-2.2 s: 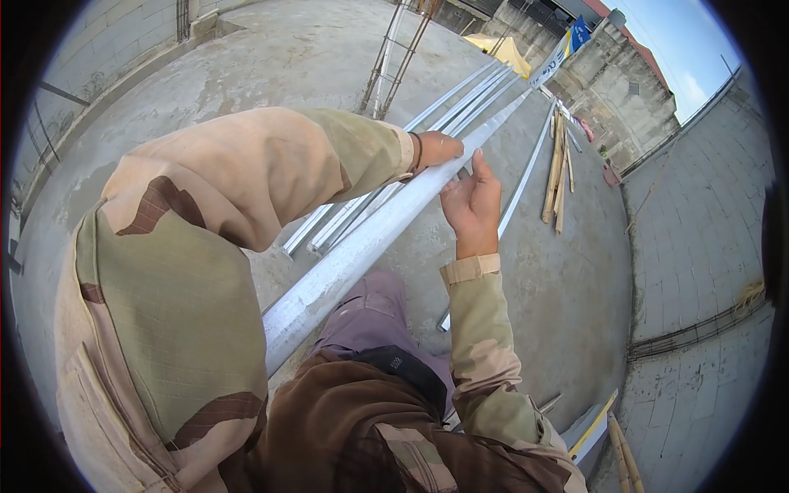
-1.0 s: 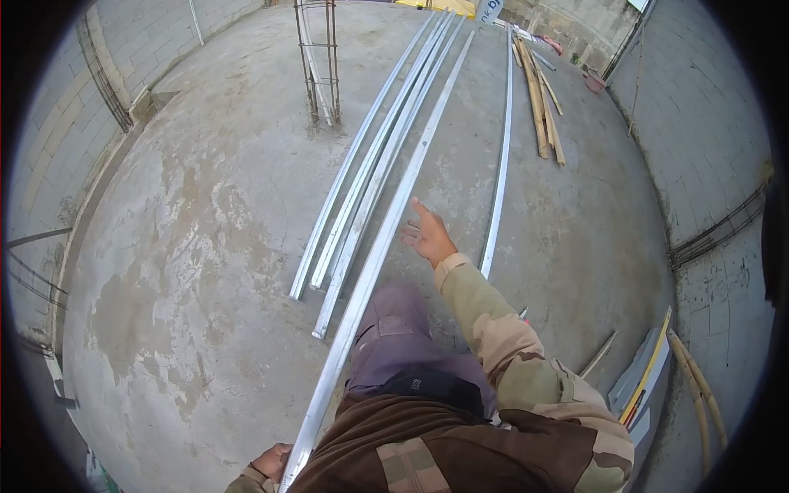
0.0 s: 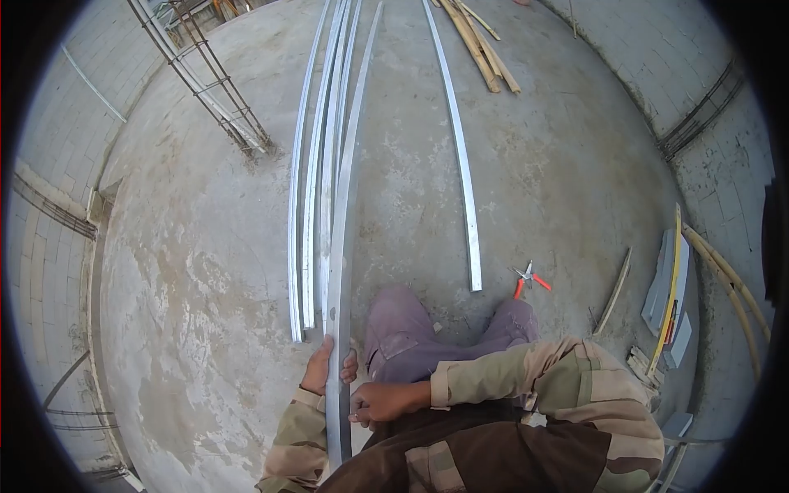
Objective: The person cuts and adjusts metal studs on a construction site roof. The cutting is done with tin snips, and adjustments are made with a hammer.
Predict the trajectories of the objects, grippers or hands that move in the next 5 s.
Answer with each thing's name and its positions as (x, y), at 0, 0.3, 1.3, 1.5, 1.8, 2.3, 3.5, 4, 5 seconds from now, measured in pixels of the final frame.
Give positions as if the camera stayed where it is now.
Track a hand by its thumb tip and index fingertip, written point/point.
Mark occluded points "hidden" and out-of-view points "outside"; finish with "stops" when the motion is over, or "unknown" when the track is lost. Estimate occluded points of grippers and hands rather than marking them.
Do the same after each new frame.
long silver metal stud: (340, 271) (366, 251) (370, 268) (370, 259) (370, 267) (370, 266) (359, 197) (360, 152) (188, 323)
left hand: (324, 338)/(352, 346) (351, 406)/(378, 412) (358, 394)/(379, 397) (362, 401)/(381, 400) (362, 401)/(378, 394) (364, 400)/(376, 391) (370, 380)/(359, 361) (365, 161)/(369, 165) (211, 459)/(204, 428)
right hand: (350, 410)/(360, 409) (354, 200)/(371, 214) (297, 234)/(324, 238) (270, 176)/(308, 192) (287, 221)/(316, 227) (288, 221)/(323, 225) (383, 266)/(394, 273) (336, 348)/(347, 327) (220, 284)/(211, 288)

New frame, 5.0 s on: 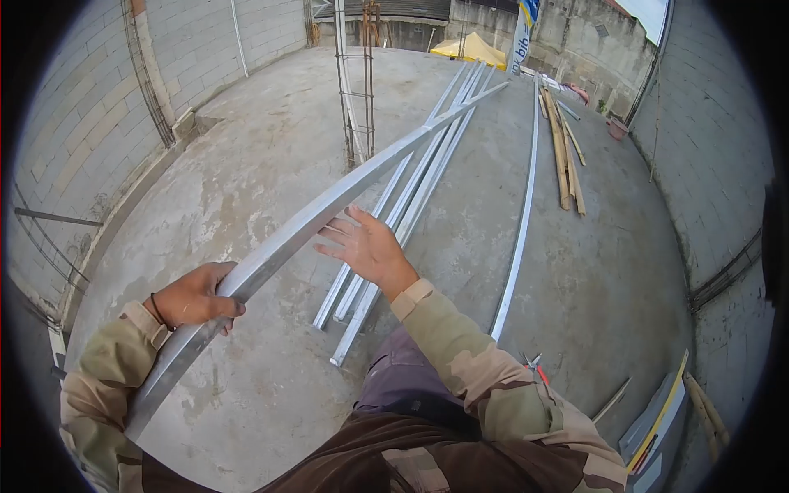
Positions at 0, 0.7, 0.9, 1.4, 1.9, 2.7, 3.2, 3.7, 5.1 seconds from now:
long silver metal stud: (323, 210) (248, 211) (249, 341) (318, 407) (303, 405) (336, 387) (348, 384) (361, 368) (346, 376)
left hand: (244, 315)/(251, 296) (269, 483)/(195, 428) outside/(87, 413) outside outside outside outside outside outside
right hand: (352, 208)/(336, 210) (371, 141)/(335, 138) (424, 169)/(389, 169) (476, 219)/(445, 200) (478, 204)/(444, 184) (483, 209)/(440, 193) (468, 227)/(431, 218) (471, 228)/(415, 210) (463, 222)/(419, 216)

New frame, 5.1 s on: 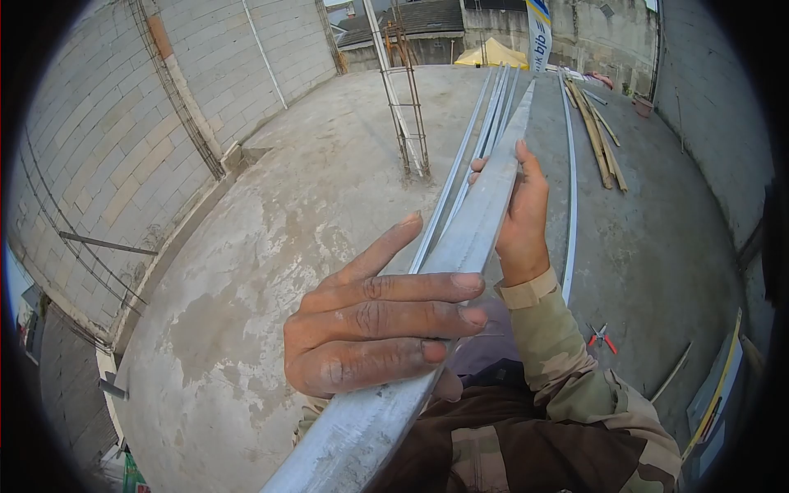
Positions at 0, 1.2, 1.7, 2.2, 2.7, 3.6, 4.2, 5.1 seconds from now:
long silver metal stud: (478, 222) (464, 218) (467, 217) (469, 215) (480, 212) (496, 239) (490, 240) (474, 220)
left hand: (454, 409)/(445, 357) (434, 418)/(343, 313) (430, 393)/(352, 319) (452, 385)/(367, 317) (476, 391)/(402, 331) (493, 385)/(450, 400) (486, 388)/(456, 396) (482, 314)/(402, 315)
right hand: (526, 143)/(496, 149) (510, 137)/(498, 138) (505, 141)/(499, 143) (507, 141)/(500, 143) (515, 139)/(506, 140) (525, 199)/(493, 197) (525, 205)/(492, 204) (512, 139)/(500, 137)

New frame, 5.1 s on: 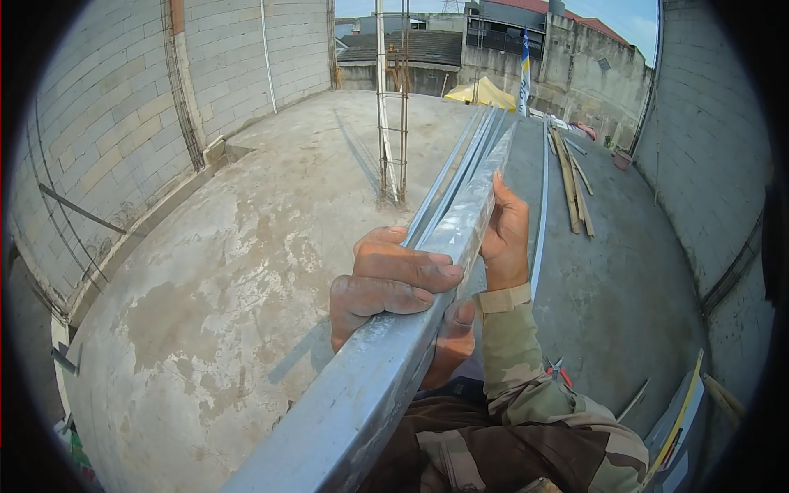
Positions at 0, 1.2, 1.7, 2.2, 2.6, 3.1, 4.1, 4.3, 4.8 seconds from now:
long silver metal stud: (459, 234) (459, 171) (445, 248) (450, 255) (472, 237) (467, 207) (495, 198) (507, 218) (533, 254)
left hand: (467, 303)/(404, 294) (463, 181)/(451, 171) (443, 340)/(433, 314) (374, 387)/(363, 359) (373, 394)/(372, 372) (404, 336)/(394, 326) (469, 252)/(470, 267) (492, 250)/(492, 262) (519, 284)/(518, 294)
right hand: (496, 172)/(486, 170) (472, 157)/(462, 162) (432, 253)/(429, 255) (430, 275)/(428, 278) (438, 288)/(438, 291) (454, 224)/(452, 227) (552, 339)/(545, 342) (585, 401)/(578, 400) (561, 405)/(568, 402)

